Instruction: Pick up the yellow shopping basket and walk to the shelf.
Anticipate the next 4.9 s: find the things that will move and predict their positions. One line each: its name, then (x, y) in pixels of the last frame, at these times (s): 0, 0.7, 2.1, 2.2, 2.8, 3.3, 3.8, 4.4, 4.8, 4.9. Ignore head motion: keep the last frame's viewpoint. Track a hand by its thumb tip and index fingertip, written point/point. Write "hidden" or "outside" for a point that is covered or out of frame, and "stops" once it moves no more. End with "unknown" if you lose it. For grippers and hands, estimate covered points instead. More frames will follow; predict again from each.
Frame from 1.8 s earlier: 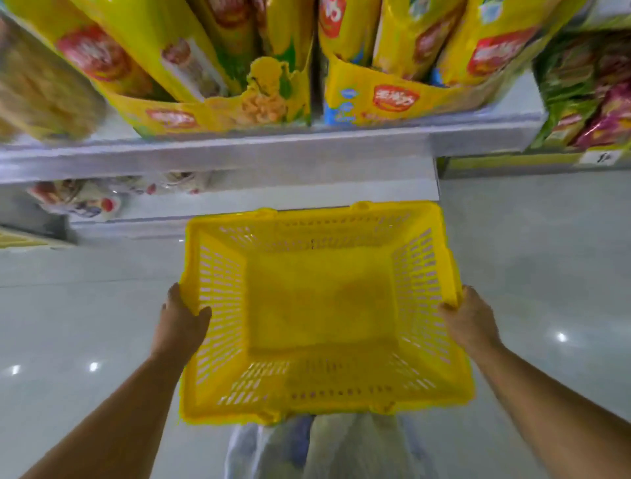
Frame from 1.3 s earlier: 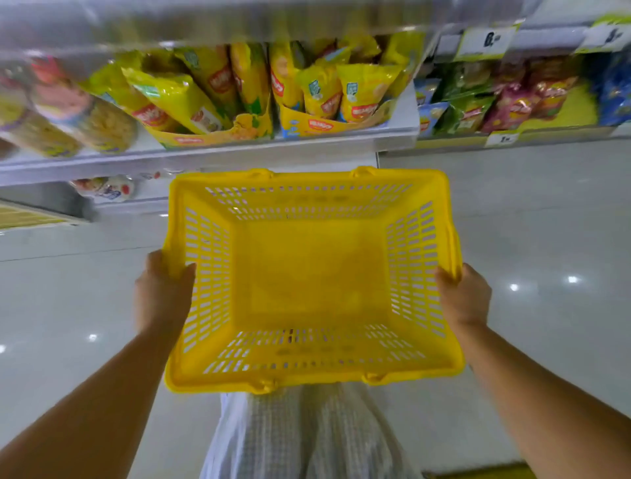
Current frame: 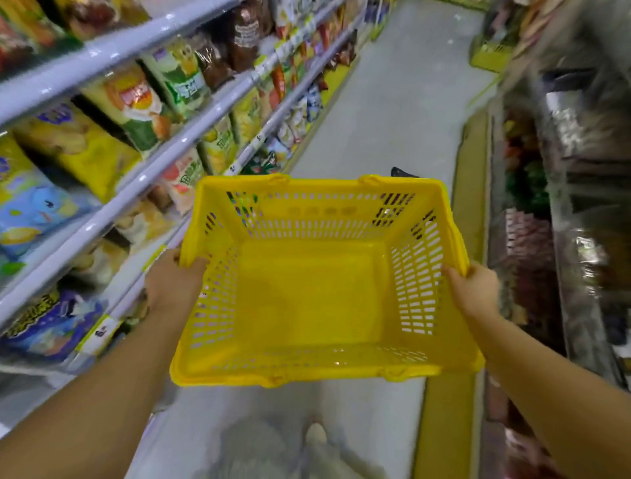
yellow shopping basket: (323, 282) (367, 139) (469, 71) (471, 69) (456, 52) (457, 51) (442, 98) (422, 139) stops
left hand: (201, 256)/(190, 258) (292, 89)/(290, 92) (424, 33)/(420, 36) (426, 32)/(422, 37) (420, 20)/(414, 24) (420, 24)/(417, 27) (413, 71)/(407, 74) (397, 119)/(395, 120) stops
right hand: (445, 266)/(451, 280) (465, 162)/(467, 171) (537, 80)/(539, 91) (538, 77)/(540, 88) (513, 53)/(516, 61) (510, 48)/(513, 56) (489, 99)/(492, 104) (460, 141)/(467, 136) (462, 145)/(469, 140) (463, 146)/(469, 141)

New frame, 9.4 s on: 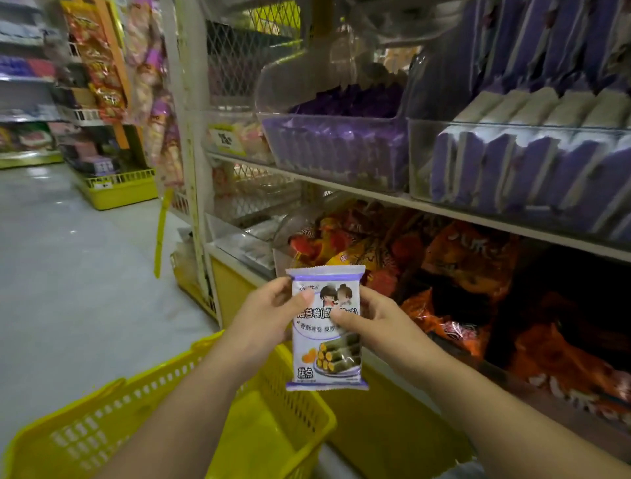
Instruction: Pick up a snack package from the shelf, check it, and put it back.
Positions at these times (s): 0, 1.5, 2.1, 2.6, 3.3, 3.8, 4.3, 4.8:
purple and white seaweed roll packet: (326, 327) (333, 315) (344, 291) (336, 287) (335, 307) (313, 287) (318, 277) (310, 280)
left hand: (311, 294)/(316, 285) (309, 277)/(323, 282) (317, 345)/(322, 287) (358, 306)/(341, 264) (320, 301)/(316, 256) (295, 277)/(283, 254) (318, 295)/(306, 258) (307, 298)/(314, 265)
right hand: (328, 306)/(322, 291) (354, 304)/(334, 316) (364, 281)/(334, 291) (343, 287)/(332, 289) (350, 283)/(362, 239) (347, 333)/(336, 294) (331, 325)/(324, 272) (330, 322)/(316, 284)

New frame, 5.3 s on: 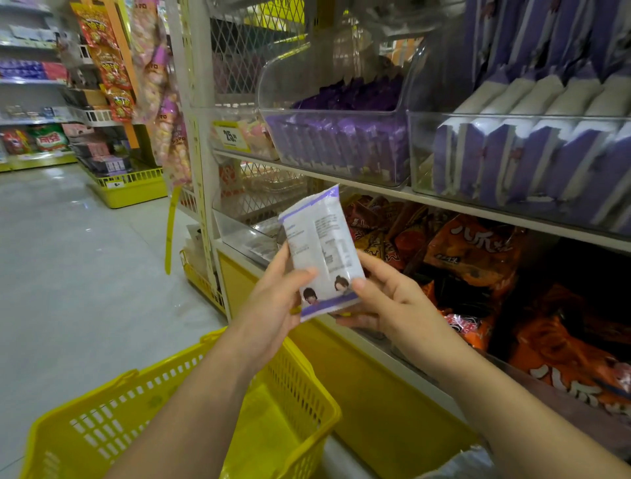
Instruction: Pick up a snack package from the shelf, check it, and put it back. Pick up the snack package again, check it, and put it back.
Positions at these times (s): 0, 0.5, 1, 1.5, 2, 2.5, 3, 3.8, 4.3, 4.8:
purple and white seaweed roll packet: (322, 254) (354, 80) (436, 49) (437, 57) (440, 67) (440, 104) (439, 136) stops
purple and white seaweed roll packet: (458, 135) (458, 135) (458, 135) (458, 135) (462, 111) (465, 85) outside (409, 297) (405, 325) (389, 315)
left hand: (320, 270)/(317, 235) (351, 93)/(325, 41) (448, 23)/outside (473, 25)/(455, 18) (458, 60)/(468, 8) (444, 93)/(432, 124) (443, 10)/(445, 76) (414, 300)/(415, 264) (383, 265)/(400, 277) (356, 253)/(376, 264)
right hand: (350, 280)/(338, 246) (448, 118)/(427, 104) (451, 113)/(442, 116) (448, 124)/(425, 117) (452, 123)/(431, 131) (469, 53)/(459, 66) outside (436, 252)/(410, 255) (432, 281)/(402, 277) (406, 303)/(380, 307)

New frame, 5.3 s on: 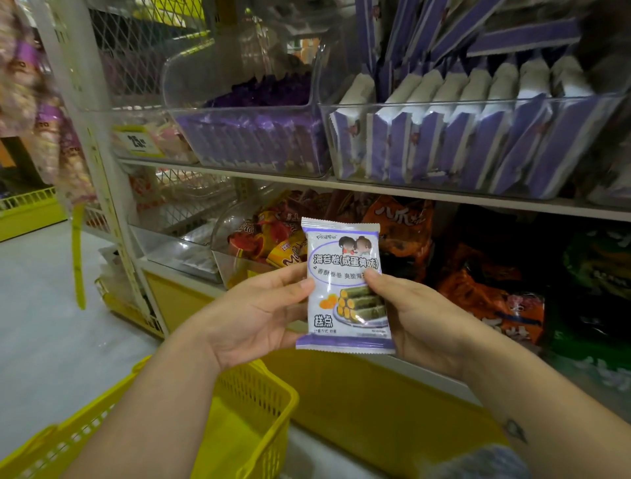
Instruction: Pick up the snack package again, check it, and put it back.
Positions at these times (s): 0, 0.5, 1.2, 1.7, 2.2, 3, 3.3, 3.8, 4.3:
purple and white seaweed roll packet: (344, 286) (350, 259) (345, 273) (315, 252) (326, 253) (333, 256) (328, 261) (336, 220) outside
left hand: (317, 287)/(337, 270) (333, 263)/(337, 238) (331, 263)/(336, 239) (286, 242)/(292, 224) (320, 268)/(308, 228) (335, 280)/(333, 247) (302, 259)/(329, 259) (334, 263)/(313, 192) outside
right hand: (360, 272)/(329, 282) (359, 259)/(347, 253) (346, 285)/(367, 218) (365, 274)/(361, 261) (376, 260)/(367, 251) (341, 286)/(338, 246) (336, 294)/(327, 252) (364, 252)/(347, 220) (430, 12)/(413, 12)

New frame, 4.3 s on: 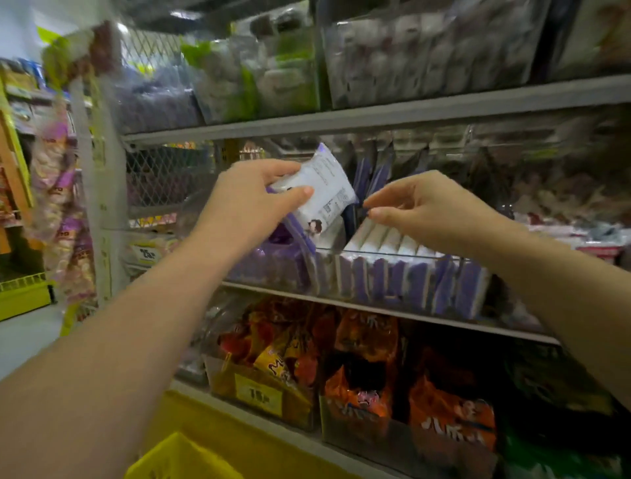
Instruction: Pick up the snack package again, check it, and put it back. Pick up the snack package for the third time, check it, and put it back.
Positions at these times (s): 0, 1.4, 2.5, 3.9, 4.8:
purple and white seaweed roll packet: (315, 198) (334, 226) (342, 259) stops
purple and white seaweed roll packet: (351, 262) hidden (346, 163) (318, 423) (313, 398)
left hand: (309, 187)/(304, 162) (335, 239)/(350, 206) (309, 162)/(337, 209) (297, 376)/(310, 371) (289, 383)/(302, 373)
right hand: (368, 209)/(358, 204) (343, 245)/(328, 257) (379, 126)/(366, 137) (322, 377)/(301, 373) (324, 398)/(302, 411)

